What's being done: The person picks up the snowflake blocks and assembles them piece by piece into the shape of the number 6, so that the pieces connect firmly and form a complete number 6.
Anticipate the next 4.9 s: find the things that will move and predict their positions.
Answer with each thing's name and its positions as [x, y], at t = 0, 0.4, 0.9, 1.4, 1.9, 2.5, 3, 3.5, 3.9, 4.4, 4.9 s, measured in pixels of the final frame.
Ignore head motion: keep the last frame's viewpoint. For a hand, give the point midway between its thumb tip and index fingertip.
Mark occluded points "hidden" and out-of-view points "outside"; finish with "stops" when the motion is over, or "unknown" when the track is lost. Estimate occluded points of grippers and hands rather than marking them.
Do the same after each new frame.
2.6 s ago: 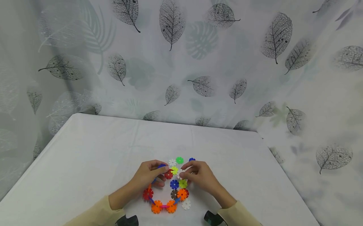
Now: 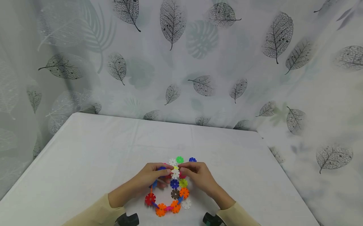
multicolored curved chain of snowflake blocks: [163, 197] [164, 196] [164, 196] [165, 197] [165, 196] [165, 196] [166, 196] [167, 196] [170, 197] stops
dark blue snowflake block: [193, 160] [193, 160] [193, 160] [193, 161] [192, 163] [190, 166] [183, 169] stops
right hand: [181, 168] [189, 162] [198, 157] [195, 161] [194, 164] [192, 164] [185, 166] stops

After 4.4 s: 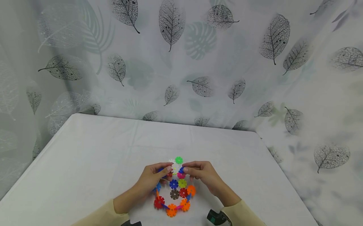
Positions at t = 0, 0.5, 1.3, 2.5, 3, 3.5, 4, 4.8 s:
white snowflake block: [175, 168] [175, 168] [175, 168] [176, 167] [176, 168] [175, 170] [173, 170] [167, 171]
dark blue snowflake block: [181, 170] [182, 171] [181, 171] [180, 170] [181, 171] [180, 172] [179, 172] [173, 172]
right hand: [185, 167] [185, 169] [184, 169] [183, 171] [184, 169] [186, 169] [194, 168] [193, 173]

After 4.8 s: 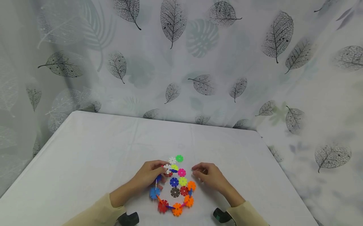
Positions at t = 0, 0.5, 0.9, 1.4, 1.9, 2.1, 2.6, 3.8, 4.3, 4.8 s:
white snowflake block: [168, 169] [160, 167] [160, 168] [160, 169] [159, 169] [159, 169] [158, 170] [158, 171] stops
dark blue snowflake block: [174, 171] [166, 167] [166, 167] stops
neon yellow snowflake block: [183, 181] [183, 181] [183, 181] [183, 181] hidden hidden hidden [174, 169] stops
left hand: [170, 167] [162, 164] [162, 165] [162, 166] [161, 167] [161, 167] [160, 167] [162, 167] [165, 167] [165, 168]
right hand: [194, 171] [192, 176] [192, 178] [190, 180] [188, 180] [187, 180] [187, 181] [178, 166] [176, 167] [175, 167]

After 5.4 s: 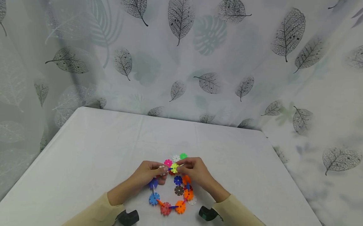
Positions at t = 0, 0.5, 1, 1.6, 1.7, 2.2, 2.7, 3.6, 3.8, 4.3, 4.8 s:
dark blue snowflake block: [169, 169] [168, 170] [167, 170] [166, 172] [166, 172] [166, 173] [166, 174] [164, 174] stops
neon yellow snowflake block: [175, 168] [174, 168] [173, 169] [173, 170] [173, 170] [173, 173] [172, 172] [170, 174] stops
left hand: [169, 168] [168, 169] [165, 170] [163, 179] [163, 181] [161, 184] [161, 185] [166, 175] [167, 177] stops
right hand: [178, 166] [178, 166] [176, 167] [176, 168] [176, 168] [176, 170] [176, 169] [175, 170] [176, 170] [188, 175] [187, 189]

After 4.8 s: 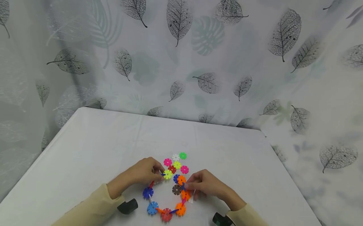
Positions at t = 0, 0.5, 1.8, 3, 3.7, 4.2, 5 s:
multicolored curved chain of snowflake blocks: [166, 198] [159, 206] stops
dark blue snowflake block: [163, 175] [160, 180] [160, 180] stops
neon yellow snowflake block: [168, 175] [165, 180] [164, 182] [165, 182] stops
red snowflake block: hidden [185, 189] [185, 189] [181, 183] [172, 183] [171, 185] [169, 186]
left hand: [166, 178] [163, 183] [163, 185] stops
right hand: [186, 187] [181, 204] [188, 181] [183, 184] [176, 186] [174, 187] [173, 187]

